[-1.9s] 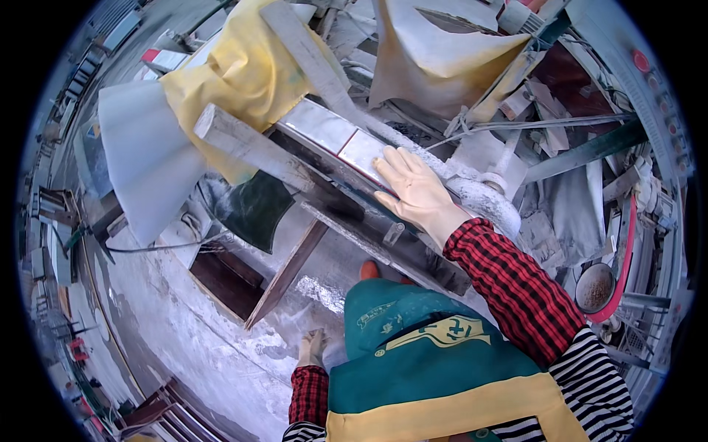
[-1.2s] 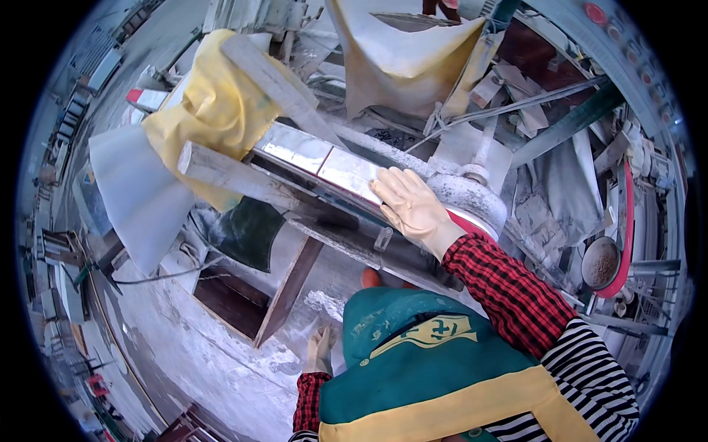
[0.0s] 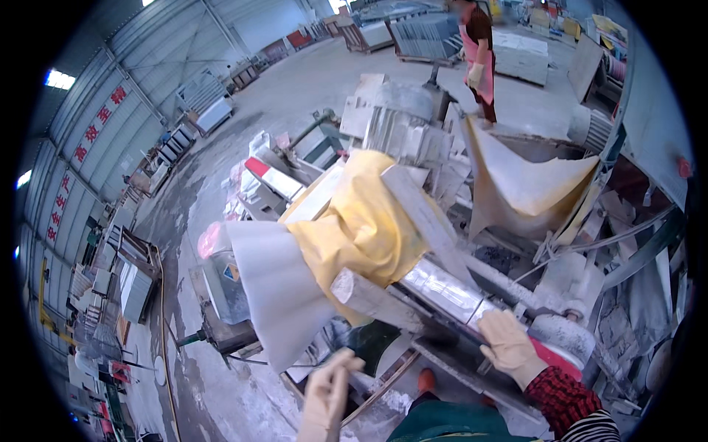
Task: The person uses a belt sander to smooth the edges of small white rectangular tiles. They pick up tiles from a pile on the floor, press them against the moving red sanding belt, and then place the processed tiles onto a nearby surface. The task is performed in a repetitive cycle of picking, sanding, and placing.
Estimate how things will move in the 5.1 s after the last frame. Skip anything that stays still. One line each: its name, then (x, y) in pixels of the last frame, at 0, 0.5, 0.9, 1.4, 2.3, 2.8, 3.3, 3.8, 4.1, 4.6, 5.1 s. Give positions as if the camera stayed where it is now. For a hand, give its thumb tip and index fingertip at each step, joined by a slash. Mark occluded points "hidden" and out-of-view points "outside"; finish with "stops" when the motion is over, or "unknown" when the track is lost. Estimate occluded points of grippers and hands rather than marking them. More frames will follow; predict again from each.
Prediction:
left hand: (342, 370)/(348, 356) (302, 414)/(308, 404) (202, 369)/(204, 361) (201, 231)/(206, 220) (283, 185)/(284, 171) (222, 314)/(232, 311) (238, 362)/(249, 361) (312, 433)/(321, 434) (322, 412)/(329, 412) (395, 398)/(404, 390) (416, 373)/(421, 364)
right hand: (484, 352)/(482, 323) (501, 329)/(514, 294) (424, 404)/(436, 399) (332, 435)/(337, 438) (219, 394)/(222, 395) (234, 418)/(242, 419) (238, 430)/(252, 431) outside outside (478, 429)/(500, 413) (521, 373)/(537, 341)

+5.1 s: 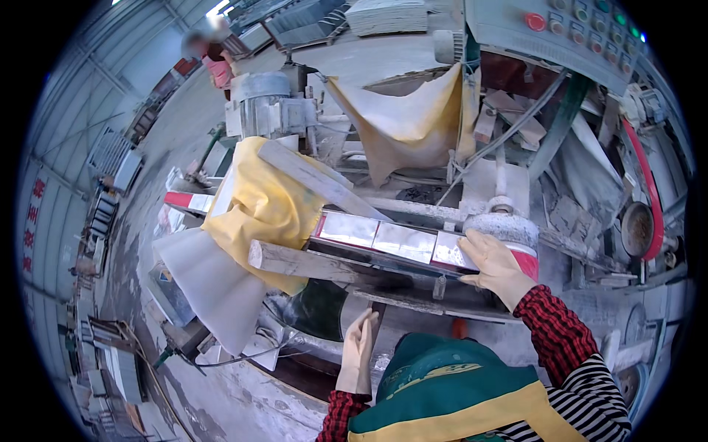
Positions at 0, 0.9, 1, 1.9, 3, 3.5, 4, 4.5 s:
small white rectangular tile: (454, 250) (437, 248) (431, 251) (420, 262) (407, 272) (406, 278) (405, 276) (388, 280)
left hand: (368, 320)/(371, 311) (427, 256)/(437, 246) (424, 255)/(435, 245) (397, 258)/(425, 243) (392, 266)/(412, 251) (392, 273)/(411, 260) (391, 270)/(410, 255) (372, 275)/(393, 260)
right hand: (468, 280)/(464, 243) (444, 278)/(441, 241) (440, 281)/(439, 242) (446, 208)/(451, 178) (529, 14)/(542, 32) (523, 10)/(532, 26) (527, 14)/(536, 29) (512, 5)/(517, 27)

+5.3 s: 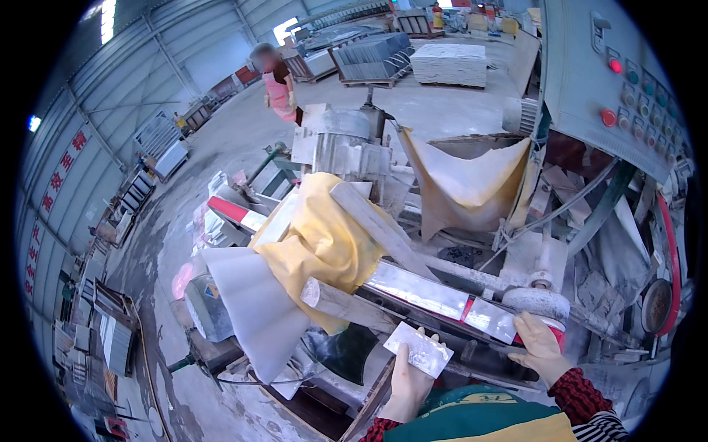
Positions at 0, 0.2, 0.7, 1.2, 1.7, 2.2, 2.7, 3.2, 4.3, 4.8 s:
small white rectangular tile: (418, 349) (428, 342) (435, 340) (430, 341) (431, 340) (455, 333) (469, 335) (477, 308) (466, 316) (435, 339)
left hand: (404, 345)/(422, 330) (411, 335)/(432, 321) (419, 333)/(440, 321) (411, 335)/(434, 322) (405, 333)/(429, 317) (435, 318)/(458, 314) (449, 315)/(473, 316) (448, 305)/(480, 297) (441, 313)/(463, 300) (419, 330)/(419, 320)
right hand: (514, 354)/(518, 320) (521, 343)/(520, 319) (517, 344)/(518, 319) (506, 345)/(511, 316) (504, 338)/(509, 312) (466, 344)/(472, 296) (477, 315)/(486, 279) (474, 340)/(489, 289) (500, 343)/(513, 309) (507, 340)/(510, 308)

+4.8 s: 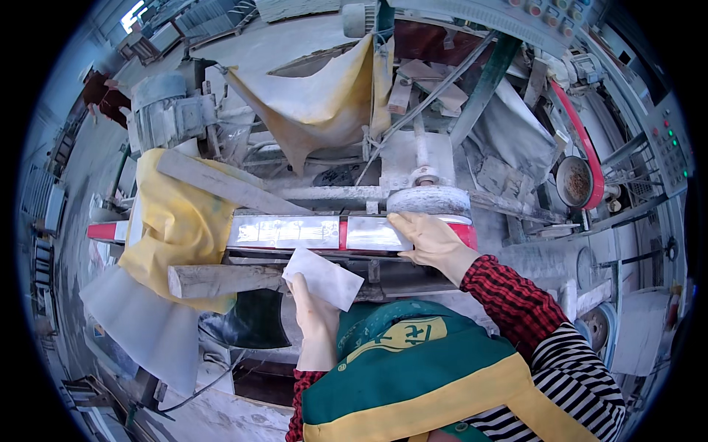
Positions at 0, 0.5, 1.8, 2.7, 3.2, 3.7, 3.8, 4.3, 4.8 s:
small white rectangular tile: (323, 278) (347, 274) (351, 272) (368, 268) (364, 255) (334, 276) (305, 298) (298, 373) (295, 388)
small white rectangular tile: (377, 233) (350, 238) (345, 262) (371, 238) (364, 246) (385, 232) (397, 231) (392, 239) (386, 248)
left hand: (298, 276)/(299, 263) (320, 259)/(316, 242) (316, 246)/(332, 237) (340, 248)/(362, 243) (353, 249)/(366, 256) (314, 283)/(324, 269) (286, 307)/(299, 289) (281, 380)/(288, 366) (283, 396)/(287, 380)
right hand: (404, 252)/(394, 218) (372, 268)/(367, 231) (354, 254)/(350, 211) (375, 278)/(375, 221) (384, 254)/(382, 217) (397, 229)/(385, 226) (406, 223)/(397, 223) (401, 225)/(400, 225) (390, 268)/(387, 255)

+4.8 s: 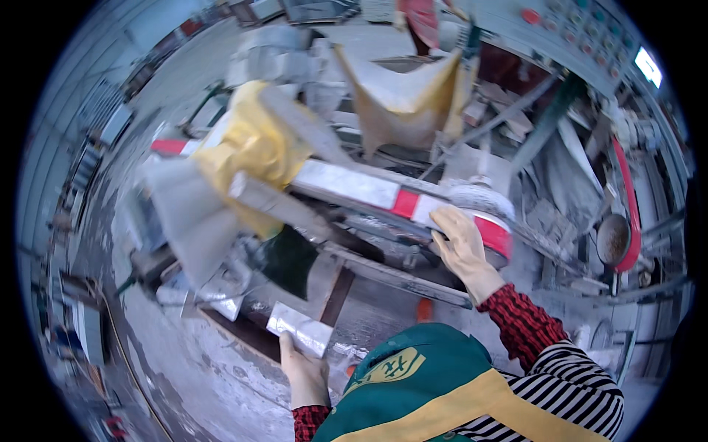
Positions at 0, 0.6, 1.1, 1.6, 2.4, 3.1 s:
small white rectangular tile: (300, 329) (227, 372) (213, 351) (178, 332) (151, 270) (173, 163)
small white rectangular tile: (436, 213) (428, 227) (428, 227) (428, 227) hidden hidden
left hand: (286, 332)/(296, 320) (224, 386)/(227, 369) outside (149, 409)/(155, 404) (115, 314)/(122, 315) (131, 232)/(137, 236)
right hand: (434, 235)/(434, 220) (245, 394)/(229, 358) (223, 367)/(211, 342) (185, 340)/(176, 327) (155, 281)/(149, 260) (175, 175)/(171, 152)

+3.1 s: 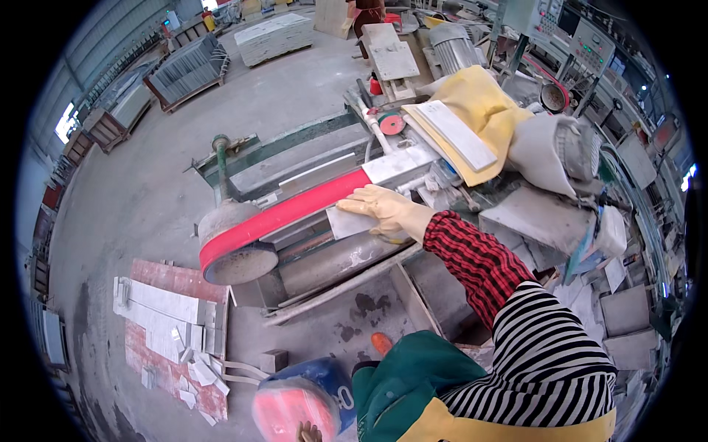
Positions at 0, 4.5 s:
small white rectangular tile: (352, 220) (343, 189)
right hand: (372, 231)/(337, 204) (446, 124)/(456, 125)

